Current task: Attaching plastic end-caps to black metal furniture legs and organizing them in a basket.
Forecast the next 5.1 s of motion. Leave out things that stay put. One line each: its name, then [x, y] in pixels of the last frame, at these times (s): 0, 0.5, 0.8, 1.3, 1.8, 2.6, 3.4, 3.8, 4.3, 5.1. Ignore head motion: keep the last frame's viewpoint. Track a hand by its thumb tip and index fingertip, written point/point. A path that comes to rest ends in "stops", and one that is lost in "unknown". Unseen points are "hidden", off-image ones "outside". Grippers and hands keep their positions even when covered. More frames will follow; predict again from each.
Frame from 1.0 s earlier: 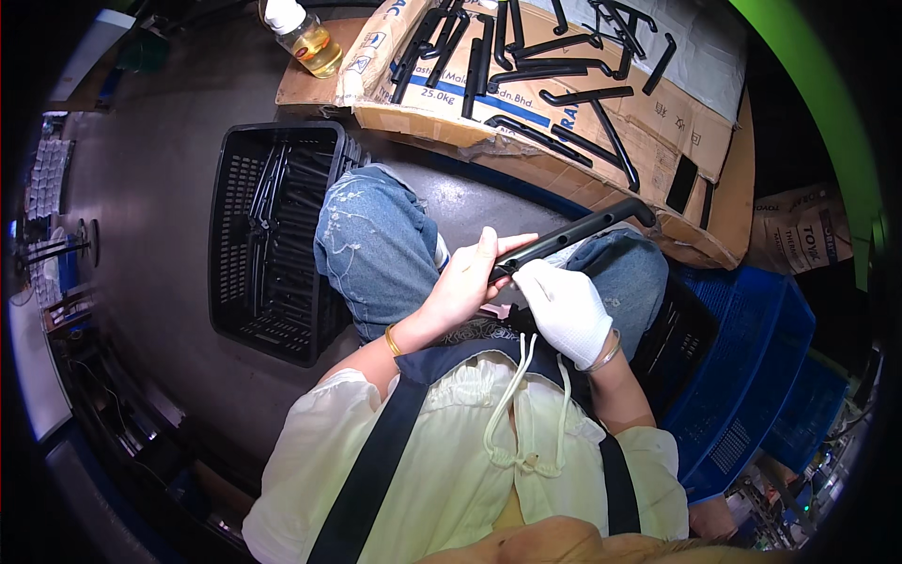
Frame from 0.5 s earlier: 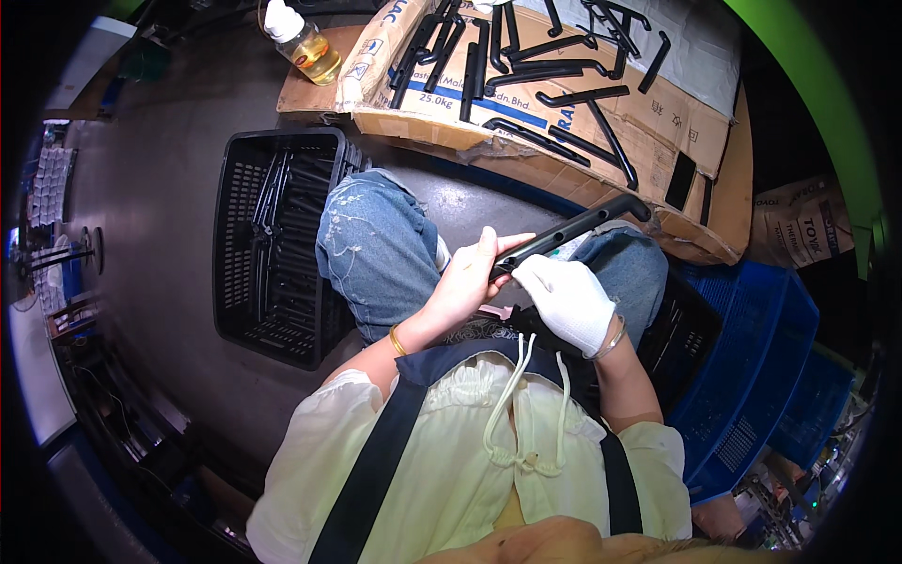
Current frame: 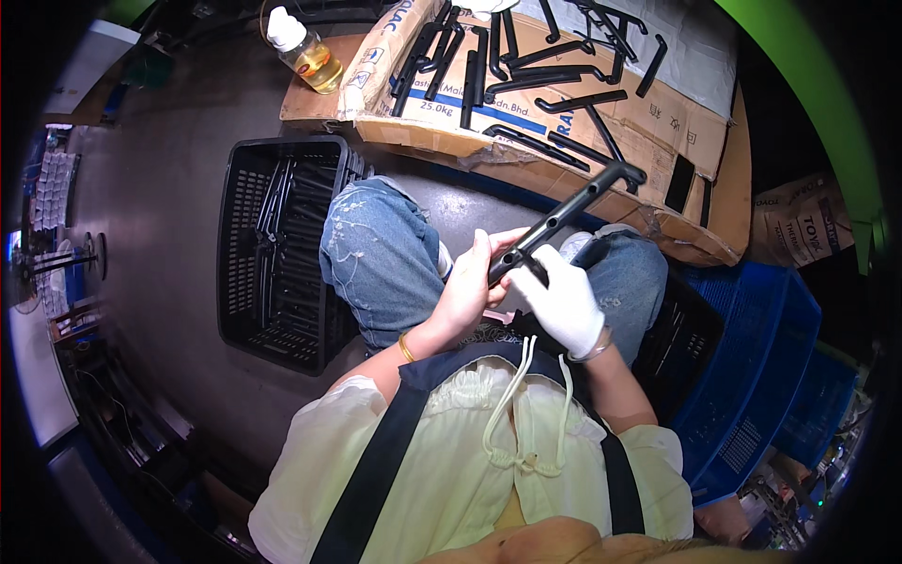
black furniture leg with bent end: [555, 221] [545, 207] [535, 215] [496, 209] [499, 211] [512, 236] [492, 259] [494, 261] [489, 268] [484, 246]
small dark trimming tool: [534, 266] [559, 215] [560, 206] [505, 262] [499, 267] [592, 224] [518, 265] [518, 268] [581, 232] [486, 272]
left hand: [486, 231]/[527, 239] [509, 266]/[525, 266] [498, 265]/[526, 264] [485, 252]/[496, 235] [488, 259]/[494, 233] [483, 285]/[483, 263] [501, 256]/[510, 251] [503, 263]/[510, 255] [496, 264]/[505, 258] [472, 270]/[473, 262]
right hand: [513, 276]/[522, 260] [530, 210]/[538, 220] [532, 199]/[535, 213] [512, 276]/[511, 267] [500, 285]/[502, 281] [557, 220]/[575, 203] [528, 280]/[522, 267] [526, 288]/[523, 275] [562, 260]/[565, 253] [497, 288]/[493, 285]

